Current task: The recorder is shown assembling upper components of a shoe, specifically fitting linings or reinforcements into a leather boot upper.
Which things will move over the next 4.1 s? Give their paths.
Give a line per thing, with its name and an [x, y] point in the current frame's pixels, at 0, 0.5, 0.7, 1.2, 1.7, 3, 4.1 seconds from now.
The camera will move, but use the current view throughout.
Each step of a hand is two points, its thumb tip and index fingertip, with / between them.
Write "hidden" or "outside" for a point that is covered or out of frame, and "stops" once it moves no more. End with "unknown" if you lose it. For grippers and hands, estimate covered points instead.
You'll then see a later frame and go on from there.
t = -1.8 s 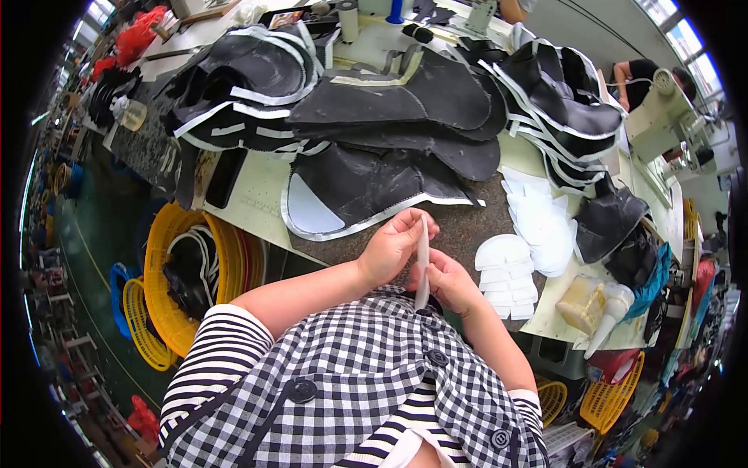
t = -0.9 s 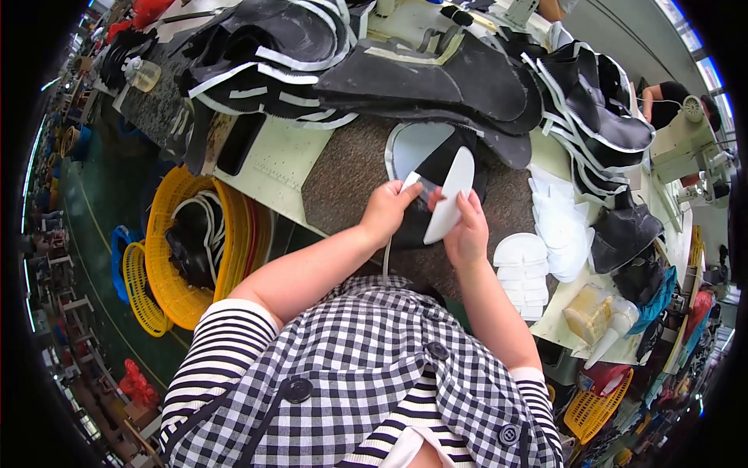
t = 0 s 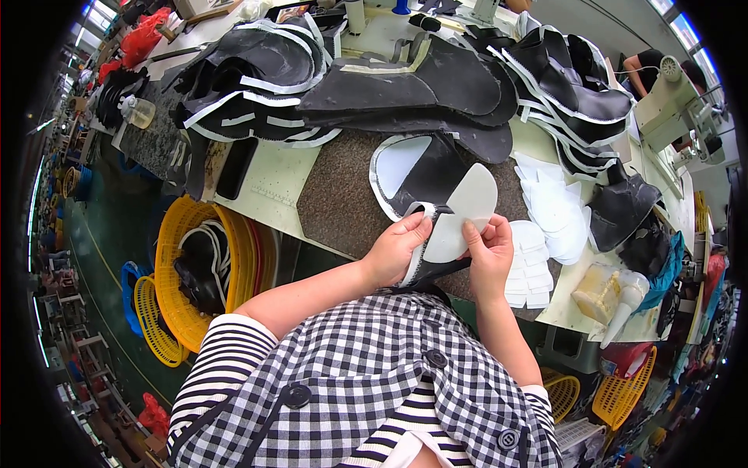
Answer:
white half-oval heel stiffener: [462, 212] [458, 209] [458, 209] [453, 206] [423, 241] [383, 266] [402, 238]
black leather boot upper with white edging: [428, 195] [423, 195] [424, 194] [418, 198] [405, 195] [389, 212] [383, 204]
left hand: [426, 217]/[447, 221] [423, 218]/[443, 218] [423, 218]/[443, 218] [439, 228]/[443, 220] [398, 248]/[403, 234] [381, 246]/[389, 250] [401, 238]/[409, 248]
right hand: [468, 223]/[474, 217] [464, 219]/[471, 211] [464, 218]/[471, 211] [453, 217]/[465, 209] [417, 250]/[438, 208] [403, 277]/[401, 271] [413, 255]/[424, 230]

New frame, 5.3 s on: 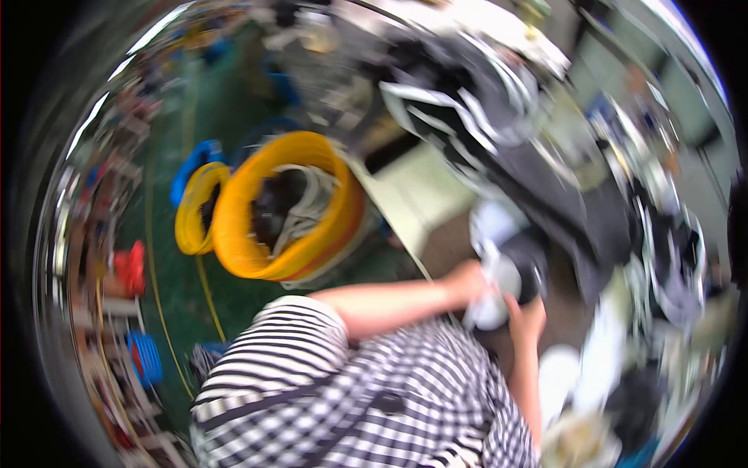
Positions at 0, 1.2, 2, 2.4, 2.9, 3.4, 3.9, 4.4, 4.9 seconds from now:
white half-oval heel stiffener: [498, 290] [486, 297] [485, 283] [472, 263] hidden hidden hidden hidden hidden
black leather boot upper with white edging: [514, 263] [510, 283] [510, 280] [489, 274] [461, 306] [448, 289] [488, 263] [496, 224] [506, 246]
left hand: [497, 287]/[489, 291] [484, 295]/[487, 294] [492, 286]/[495, 275] [461, 289]/[467, 277] [439, 224]/[454, 232] [473, 249]/[478, 249] [444, 227]/[438, 218] [503, 250]/[502, 238] [506, 251]/[511, 241]
right hand: [503, 299]/[522, 285] [495, 308]/[505, 298] [495, 302]/[500, 294] [502, 323]/[534, 294] [476, 285]/[485, 264] [482, 268]/[492, 250] [530, 253]/[536, 249] [509, 266]/[524, 262] [517, 275]/[521, 263]

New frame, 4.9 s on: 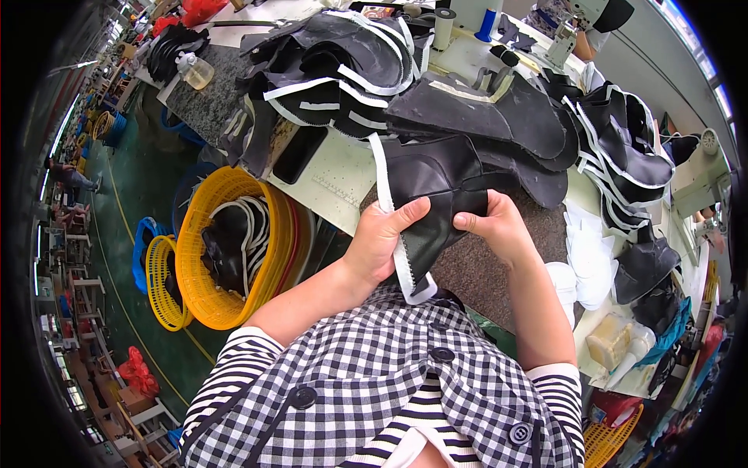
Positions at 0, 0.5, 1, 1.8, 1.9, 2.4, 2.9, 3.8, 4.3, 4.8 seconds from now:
black leather boot upper with white edging: [428, 197] [446, 183] [424, 192] [446, 267] [443, 276] [413, 255] [420, 253] [399, 262] stops
left hand: [427, 203]/[430, 189] [431, 245]/[434, 222] [419, 186]/[415, 164] [403, 207]/[424, 208] [382, 183]/[400, 195] [412, 213]/[413, 210] [423, 206]/[426, 188] [416, 219]/[420, 207] [412, 215]/[414, 211] [414, 219]/[418, 214]
right hand: [453, 218]/[454, 204] [465, 197]/[465, 182] [466, 242]/[455, 224] [475, 256]/[481, 237] [454, 257]/[464, 239] [422, 218]/[428, 212] [424, 216]/[430, 210] [419, 231]/[433, 221] [417, 233]/[441, 217] [421, 231]/[435, 218]

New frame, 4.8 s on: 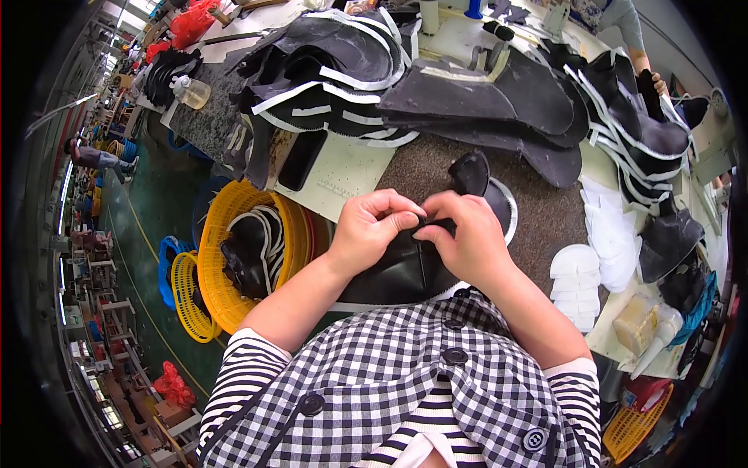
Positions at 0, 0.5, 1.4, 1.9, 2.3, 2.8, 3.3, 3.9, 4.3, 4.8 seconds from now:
black leather boot upper with white edging: [403, 267] [418, 264] [483, 224] [481, 212] stops
dark gray fur-backed boot lining: [482, 96] [482, 96] [484, 87] [475, 133] [472, 148] [462, 216] [443, 218] [463, 222] [459, 249] [409, 141]
left hand: [414, 219]/[418, 213] [428, 226]/[429, 215] [435, 70]/[438, 62] [409, 106]/[431, 100] [379, 99]/[391, 97] [386, 157]/[397, 134] [462, 209]/[449, 181] [458, 212]/[470, 196] [391, 278]/[377, 262] [357, 169]/[353, 168]
right hand: [423, 230]/[436, 216] [440, 255]/[446, 236] [517, 237]/[521, 219] [525, 147]/[522, 99] [518, 168]/[528, 144] [514, 208]/[528, 190] [523, 197]/[527, 180] [503, 172]/[505, 161] [487, 189]/[490, 178] [478, 152]/[479, 144]

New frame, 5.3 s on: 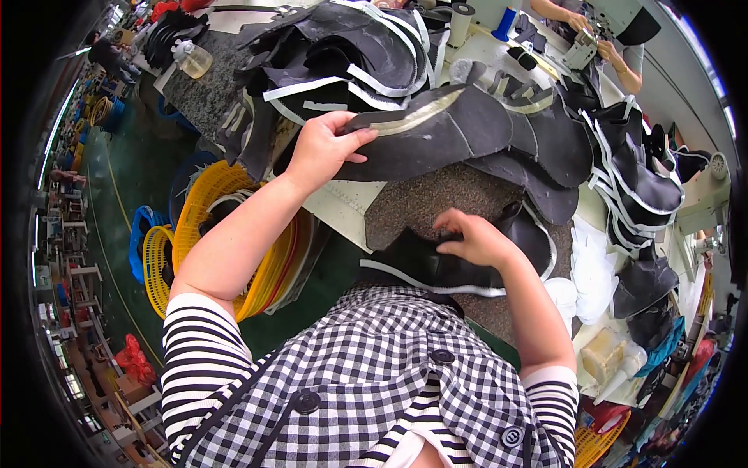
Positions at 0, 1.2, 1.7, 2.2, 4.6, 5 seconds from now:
black leather boot upper with white edging: [450, 260] [450, 349] [444, 355] [438, 341] [436, 311] [423, 313]
dark gray fur-backed boot lining: [421, 138] [453, 209] [468, 246] [468, 245] [477, 231] [473, 226]
left hand: [371, 130]/[372, 124] [434, 240]/[434, 226] [461, 253]/[462, 242] [450, 247]/[449, 235] [460, 239]/[455, 239] [448, 268]/[450, 242]
right hand: [445, 248]/[445, 229] [474, 299]/[474, 274] [476, 304]/[482, 285] [472, 298]/[481, 280] [486, 281]/[501, 266] [488, 269]/[500, 259]

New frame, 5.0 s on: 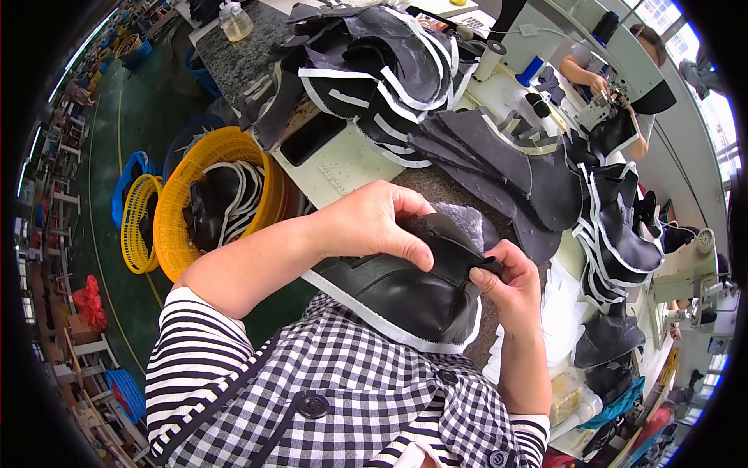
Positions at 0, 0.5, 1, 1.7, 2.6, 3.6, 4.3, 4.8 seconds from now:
black leather boot upper with white edging: [403, 290] [406, 291] [415, 284] [413, 299] [410, 310] [418, 293] stops
dark gray fur-backed boot lining: [462, 229] [460, 229] [466, 223] [477, 229] [456, 236] [479, 235] [495, 235] [480, 223]
left hand: [432, 259]/[438, 239] [431, 262]/[436, 242] [435, 252]/[443, 240] [444, 237]/[444, 261] [445, 248]/[443, 256] [446, 228]/[451, 231] [451, 236]/[449, 252] [453, 213]/[450, 251]
right hand: [467, 275]/[480, 269] [468, 277]/[482, 268] [471, 276]/[484, 258] [461, 280]/[472, 266] [463, 286]/[462, 275] [467, 282]/[475, 272] [468, 269]/[471, 266] [468, 267]/[471, 265]

